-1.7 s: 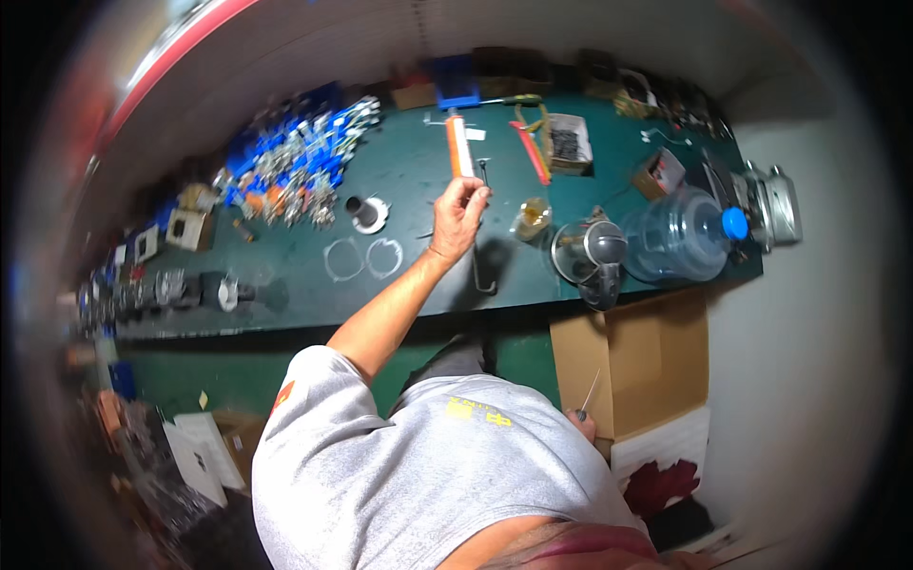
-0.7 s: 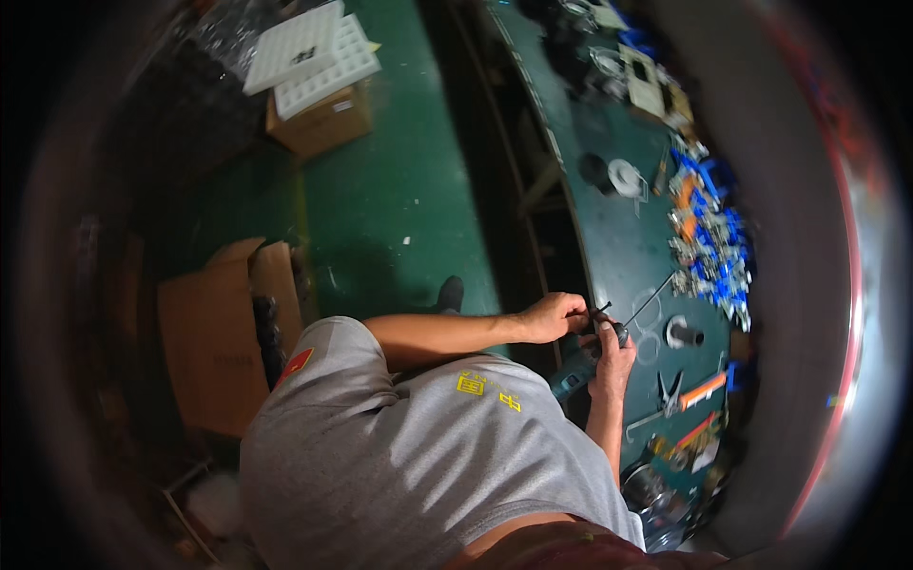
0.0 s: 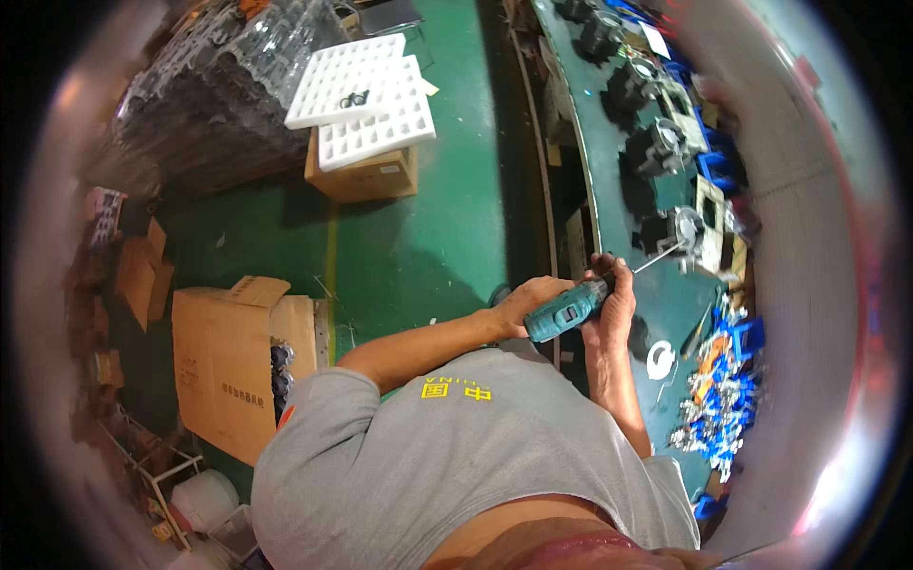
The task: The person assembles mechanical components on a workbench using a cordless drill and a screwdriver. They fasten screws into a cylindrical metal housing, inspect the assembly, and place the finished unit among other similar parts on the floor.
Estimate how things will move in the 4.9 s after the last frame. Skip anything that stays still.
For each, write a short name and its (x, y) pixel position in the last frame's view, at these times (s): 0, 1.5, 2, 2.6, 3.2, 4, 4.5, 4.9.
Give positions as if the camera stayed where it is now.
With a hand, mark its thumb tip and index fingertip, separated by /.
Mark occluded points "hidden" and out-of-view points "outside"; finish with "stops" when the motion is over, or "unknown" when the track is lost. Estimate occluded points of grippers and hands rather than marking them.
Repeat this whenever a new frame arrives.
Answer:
teal cordless drill: (568, 309) outside outside outside outside stops
thin black metal rod: (595, 266) outside outside outside hidden hidden hidden hidden
left hand: (566, 320)/(581, 298) outside outside outside outside stops
right hand: (620, 260)/(605, 258) outside outside outside outside stops

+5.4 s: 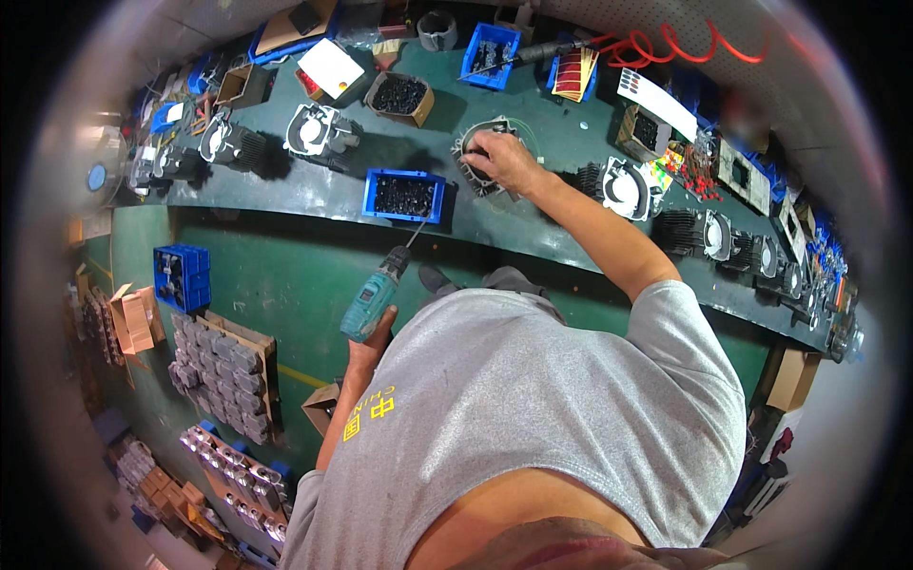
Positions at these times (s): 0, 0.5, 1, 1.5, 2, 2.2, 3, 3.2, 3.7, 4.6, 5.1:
teal cordless drill: (374, 299) (375, 297) (358, 283) (354, 236) (379, 133) (398, 117) (398, 113) (356, 146) (333, 246) (373, 331) (372, 329)
left hand: (394, 309)/(387, 308) (395, 308)/(388, 303) (381, 295)/(375, 285) (379, 256)/(372, 236) (382, 178)/(366, 138) (393, 162)/(383, 127) (385, 154)/(378, 123) (354, 186)/(346, 159) (348, 276)/(350, 248) (377, 345)/(370, 338) (376, 344)/(369, 339)
right hand: (468, 159)/(471, 150) (466, 160)/(472, 151) (464, 164)/(470, 156) (458, 164)/(470, 156) (462, 164)/(469, 156) (463, 164)/(469, 156) (462, 164)/(473, 159) (464, 164)/(472, 156) (466, 161)/(480, 156) (465, 161)/(468, 152) (526, 125)/(525, 121)

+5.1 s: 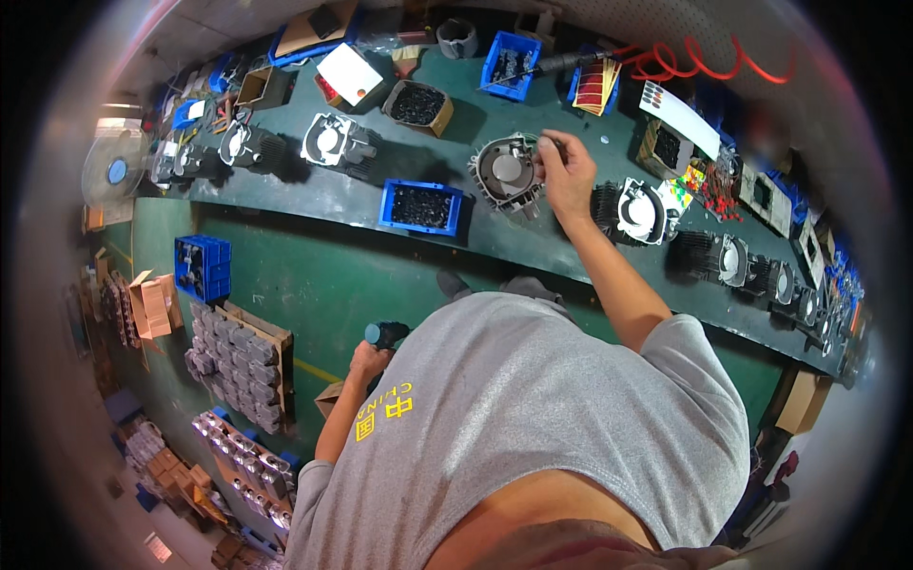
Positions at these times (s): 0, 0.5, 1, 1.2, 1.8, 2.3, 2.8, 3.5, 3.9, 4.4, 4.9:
teal cordless drill: (385, 335) (385, 322) (369, 245) (393, 203) (406, 180) (418, 142) (463, 99) (463, 91) (442, 86) (412, 85) (459, 115)
thin black metal rod: (539, 148) (565, 225) (583, 134) (594, 127) stops
left hand: (388, 349)/(382, 344) (387, 343)/(381, 330) (392, 268)/(385, 252) (413, 229)/(415, 197) (422, 211)/(432, 179) (423, 175)/(418, 153) (442, 121)/(446, 89) (430, 112)/(445, 85) (423, 125)/(436, 86) (409, 126)/(411, 102) (449, 145)/(452, 125)
right hand: (540, 144)/(540, 139) (563, 227)/(565, 215) (556, 167)/(582, 144) (527, 176)/(556, 148) (514, 190)/(538, 157) (516, 190)/(538, 158) (515, 191)/(534, 159) (526, 189)/(543, 159) (530, 176)/(545, 150) (551, 177)/(551, 164) (527, 191)/(549, 175)

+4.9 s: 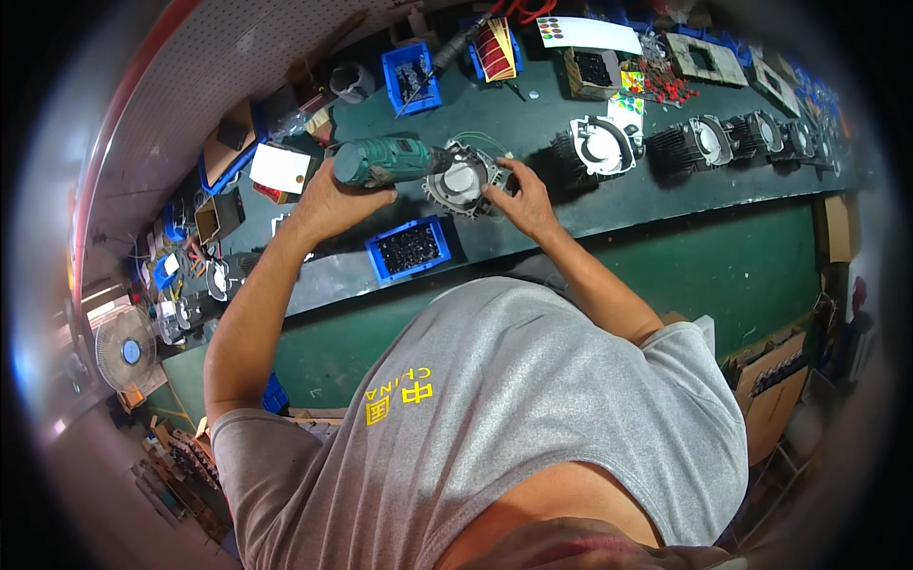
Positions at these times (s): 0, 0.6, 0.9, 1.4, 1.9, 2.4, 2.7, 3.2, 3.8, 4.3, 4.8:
teal cordless drill: (385, 161) (398, 152) (444, 117) (430, 113) (375, 140) (339, 176) (376, 213) (378, 214) (435, 202) (432, 213) (370, 217)
left hand: (391, 194)/(385, 172) (395, 186)/(384, 153) (413, 154)/(422, 125) (409, 152)/(416, 120) (380, 177)/(370, 144) (358, 217)/(348, 191) (387, 244)/(384, 220) (384, 246)/(377, 220) (400, 224)/(406, 203) (400, 236)/(403, 216) (374, 247)/(359, 219)
right hand: (488, 186)/(500, 160) (488, 187)/(497, 160) (487, 183)/(489, 156) (487, 181)/(490, 154) (493, 171)/(498, 158) (510, 156)/(503, 157) (491, 175)/(498, 158) (487, 177)/(494, 156) (486, 176)/(493, 160) (485, 175)/(492, 157) (495, 163)/(496, 153)

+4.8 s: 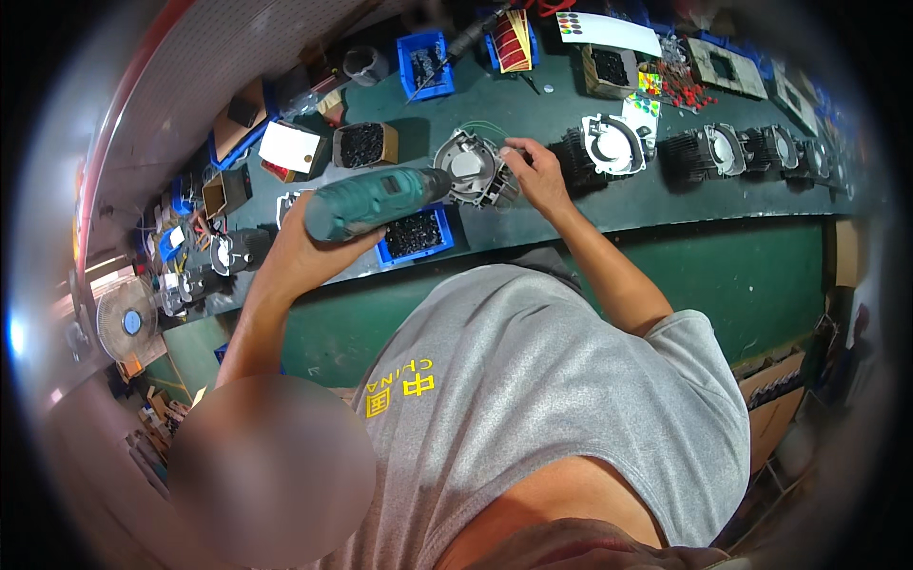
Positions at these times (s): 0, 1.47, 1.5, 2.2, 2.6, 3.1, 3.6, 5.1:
teal cordless drill: (371, 202) (419, 193) (419, 193) (396, 207) stops
flanged metal tube insert: (468, 165) (468, 165) (468, 165) (468, 165) (474, 168) (472, 166) (470, 159) (323, 305)
left hand: (373, 232)/(361, 204) (405, 205)/(401, 180) (405, 207)/(401, 180) (456, 180)/(453, 172) (474, 182)/(466, 150) (472, 181)/(467, 156) (473, 174)/(466, 150) (311, 348)/(320, 327)
right hand: (502, 155)/(505, 145) (470, 181)/(467, 179) (469, 178)/(466, 175) (488, 142)/(485, 139) (502, 183)/(511, 156) (492, 160)/(501, 146) (492, 151)/(501, 144) (389, 261)/(390, 260)

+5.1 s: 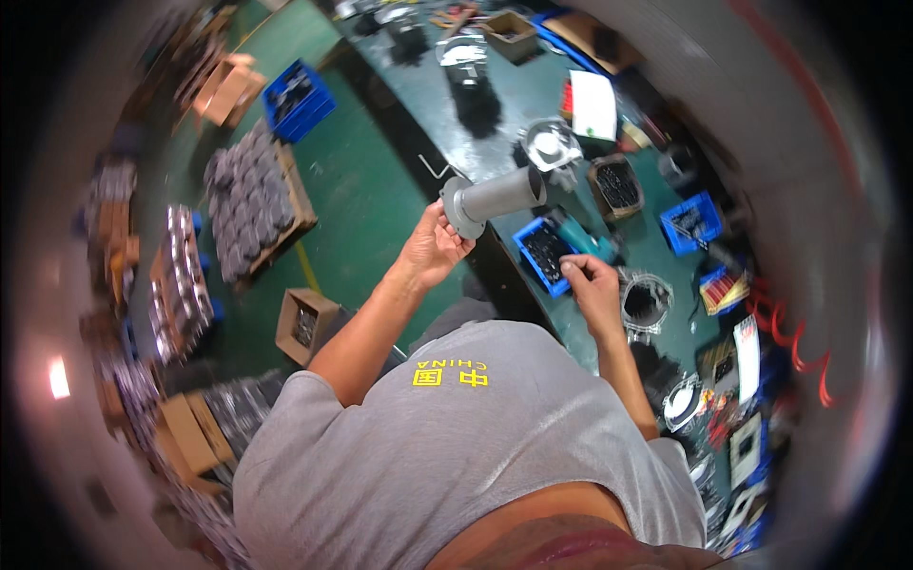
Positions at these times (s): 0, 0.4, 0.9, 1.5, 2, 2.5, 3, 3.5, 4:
finned aluminum housing: (643, 304) (643, 304) (643, 304) (634, 302) (639, 295) (640, 308) (627, 288) (609, 263) (604, 266)
flanged metal tube insert: (488, 199) (396, 228) (491, 201) (517, 196) (527, 197) stops
left hand: (440, 200)/(458, 200) (366, 232)/(375, 236) (489, 210)/(488, 188) (506, 204)/(509, 178) (547, 261)/(556, 248) (591, 271)/(592, 257) (656, 276)/(642, 256) (619, 230)/(612, 227) (604, 228)/(601, 228)
right hand: (565, 267)/(561, 264) (469, 240)/(470, 241) (602, 309)/(605, 309) (634, 330)/(636, 343) (647, 316)/(633, 330) (674, 334)/(651, 327) (627, 317)/(613, 325) (624, 300)/(608, 312) (633, 303)/(607, 315)

